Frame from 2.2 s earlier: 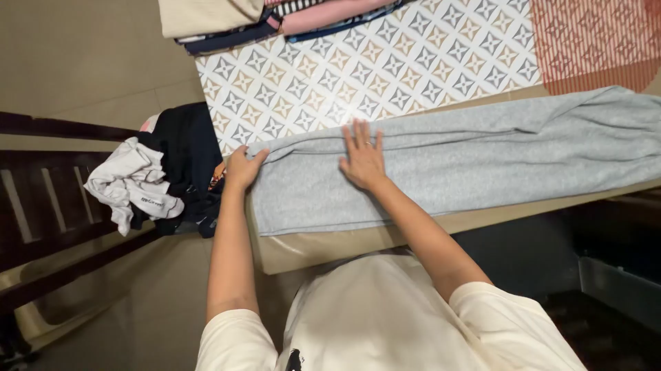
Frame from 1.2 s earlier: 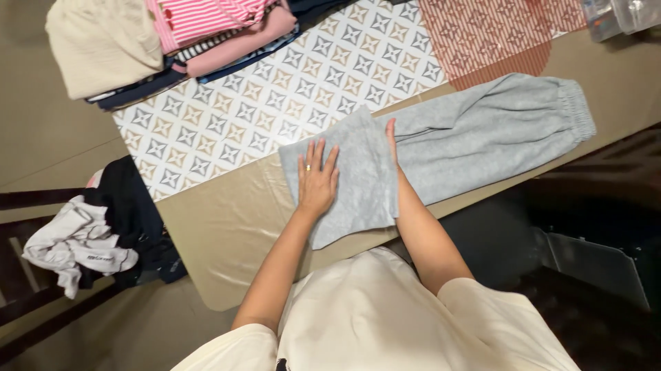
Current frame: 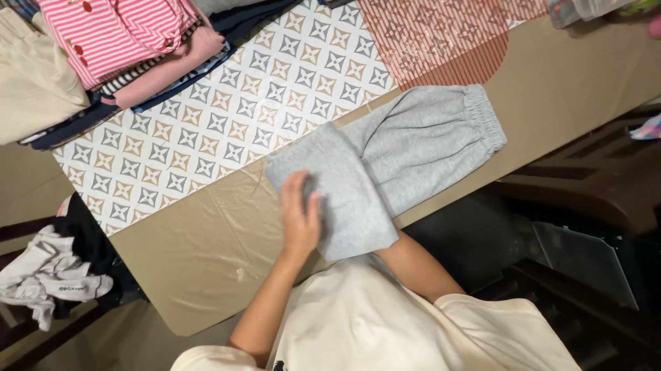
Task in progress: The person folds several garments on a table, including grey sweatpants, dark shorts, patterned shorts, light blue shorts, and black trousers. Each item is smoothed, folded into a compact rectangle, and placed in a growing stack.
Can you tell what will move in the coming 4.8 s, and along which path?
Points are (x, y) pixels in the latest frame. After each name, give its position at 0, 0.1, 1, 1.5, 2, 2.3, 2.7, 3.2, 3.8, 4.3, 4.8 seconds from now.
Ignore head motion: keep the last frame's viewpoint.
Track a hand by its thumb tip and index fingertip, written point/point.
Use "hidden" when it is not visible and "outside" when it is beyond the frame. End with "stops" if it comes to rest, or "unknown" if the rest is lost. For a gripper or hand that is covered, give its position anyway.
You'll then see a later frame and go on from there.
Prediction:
light grey sweatpants: (377, 170) (376, 171) (367, 183) (359, 186) (393, 163) (450, 141) (475, 108) (476, 107) (479, 101) (451, 114) (364, 137)
left hand: (315, 194)/(304, 172) (292, 208)/(276, 186) (263, 184)/(259, 181) (254, 209)/(270, 185) (316, 167)/(321, 147) (415, 98)/(406, 99) (424, 81)/(410, 78) (398, 130)/(393, 126) (433, 135)/(441, 114) (436, 152)/(428, 115) (326, 134)/(340, 109)
right hand: (338, 159)/(308, 165) (326, 163)/(295, 171) (314, 262)/(316, 265) (332, 274)/(315, 241) (387, 226)/(376, 213) (496, 167)/(478, 151) (501, 124)/(528, 120) (467, 184)/(472, 187) (466, 158)/(478, 141) (470, 129)/(468, 125) (331, 201)/(344, 145)

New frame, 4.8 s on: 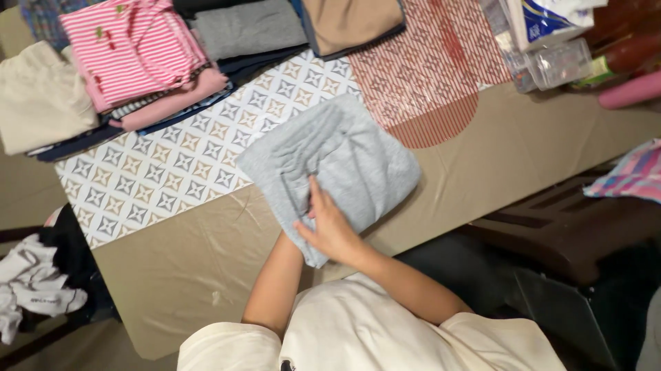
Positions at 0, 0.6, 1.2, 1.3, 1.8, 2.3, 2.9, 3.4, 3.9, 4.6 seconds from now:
light grey sweatpants: (333, 173) (220, 231) (223, 232) (224, 224) (220, 224) (228, 215) (60, 233) (58, 230) (39, 198) (39, 198)
navy blue shorts: hidden (85, 248) (85, 248) (85, 248) (85, 248) (85, 248) (85, 248) (85, 248) (85, 248) (89, 234)
left hand: (301, 167)/(319, 149) (191, 229)/(202, 216) (204, 222)/(198, 217) (205, 216)/(195, 213) (232, 234)/(207, 221) (215, 228)/(206, 225) (36, 241)/(24, 243) (79, 251)/(64, 249) (81, 295)/(65, 292) (74, 286)/(46, 269)
right hand: (297, 228)/(316, 179) (244, 263)/(237, 250) (267, 179)/(270, 176) (266, 173)/(271, 168) (254, 204)/(243, 186) (271, 202)/(277, 181) (124, 200)/(139, 177) (127, 231)/(120, 218) (93, 303)/(91, 300) (127, 254)/(117, 240)

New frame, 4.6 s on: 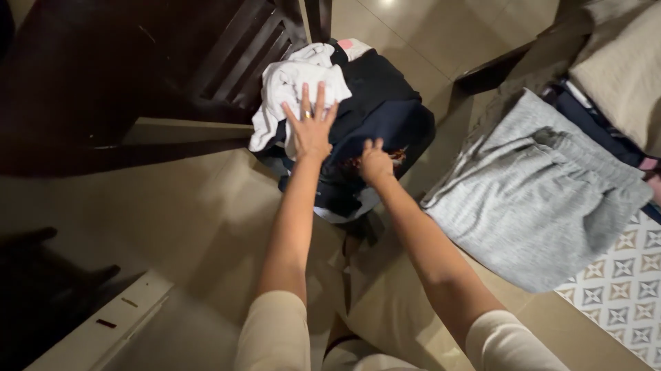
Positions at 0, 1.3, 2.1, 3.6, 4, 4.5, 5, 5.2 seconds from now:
navy blue shorts: (382, 129) (371, 144) (368, 177) (171, 131) (370, 288) outside outside outside
orange and white patterned garment: (356, 163) (356, 163) (372, 229) (320, 141) (336, 174) (362, 231) stops
left hand: (326, 146)/(334, 106) (326, 169)/(333, 142) (330, 135)/(340, 114) (154, 154)/(125, 120) (446, 355)/(442, 343) outside outside outside
right hand: (361, 164)/(370, 144) (389, 151)/(392, 159) (390, 217)/(384, 195) (342, 112)/(360, 92) (451, 313)/(465, 239) outside outside outside

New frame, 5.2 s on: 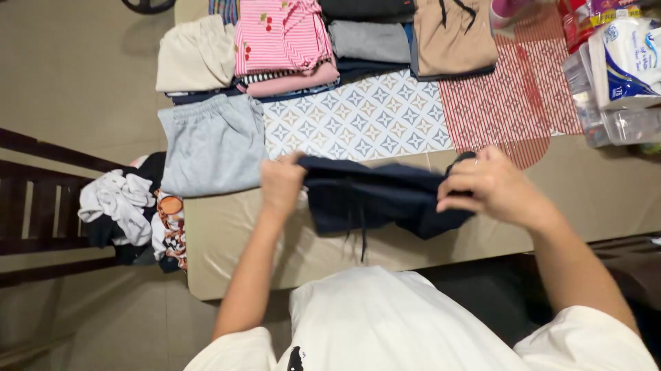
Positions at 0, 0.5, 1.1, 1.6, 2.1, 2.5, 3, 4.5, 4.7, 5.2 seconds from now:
navy blue shorts: (377, 196) (365, 157) (383, 163) (384, 170) (387, 171) (396, 161) (393, 170) (392, 174) (387, 178) (359, 172)
left hand: (303, 171)/(309, 166) (277, 109)/(284, 115) (314, 128)/(298, 123) (403, 158)/(392, 139) (394, 178)/(376, 178) (414, 178)/(419, 163) (431, 214)/(444, 195) (375, 140)/(370, 134) (372, 129)/(366, 123) (284, 111)/(280, 109)
right hand: (443, 211)/(448, 196) (485, 140)/(470, 142) (450, 143)/(460, 124) (442, 191)/(447, 185) (437, 184)/(434, 177) (407, 209)/(410, 201) (406, 189)/(410, 176) (412, 187)/(409, 157) (413, 196)/(412, 182) (476, 154)/(479, 137)

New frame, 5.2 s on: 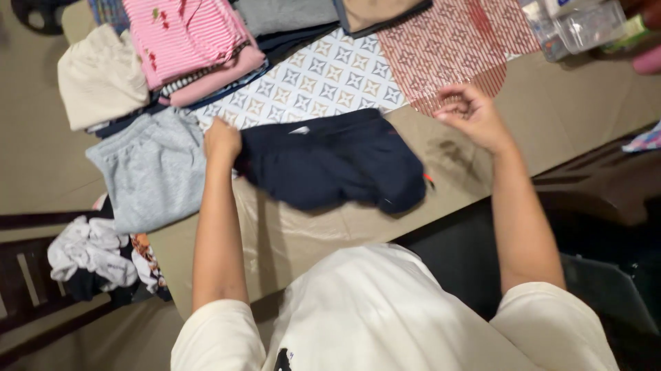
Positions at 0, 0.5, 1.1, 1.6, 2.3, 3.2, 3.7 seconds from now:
navy blue shorts: (330, 163) (323, 170) (372, 194) (398, 197) (409, 92) (394, 128) (393, 128)
left hand: (229, 124)/(224, 121) (397, 197)/(392, 184) (424, 233)/(420, 229) (394, 161)/(406, 154) (297, 27)/(305, 3) (259, 59)/(251, 34) (296, 47)/(274, 28)
right hand: (444, 119)/(444, 97) (396, 173)/(389, 151) (468, 177)/(465, 178) (443, 188)/(441, 179) (506, 106)/(527, 101) (602, 59)/(608, 46) (537, 36)/(515, 38)

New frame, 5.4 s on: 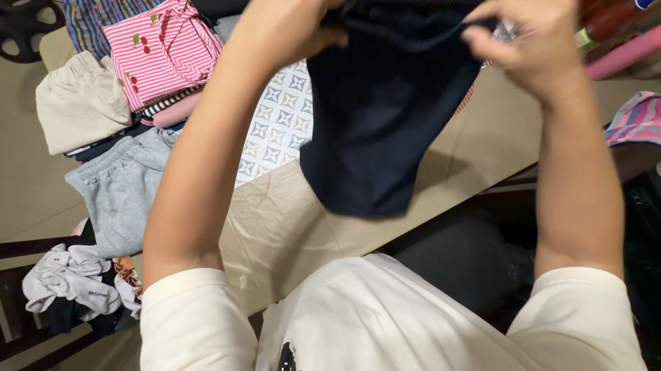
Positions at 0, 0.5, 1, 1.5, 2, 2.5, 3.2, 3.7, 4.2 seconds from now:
navy blue shorts: (382, 108) (386, 100) (371, 159) (368, 175) (384, 153) (376, 133) (312, 19) outside outside
left hand: (341, 38)/(334, 10) (336, 171)/(336, 165) (335, 229)/(343, 215) (328, 119)/(321, 120) (360, 132)/(371, 148) (353, 143)/(333, 139) (268, 27)/outside outside (275, 142)/(277, 139)
right hand: (475, 40)/(482, 28) (435, 188)/(440, 181) (375, 247)/(364, 232) (374, 259)/(367, 245) (386, 196)/(384, 188) (397, 118)/(416, 96) (343, 0)/outside outside (320, 141)/(313, 134)

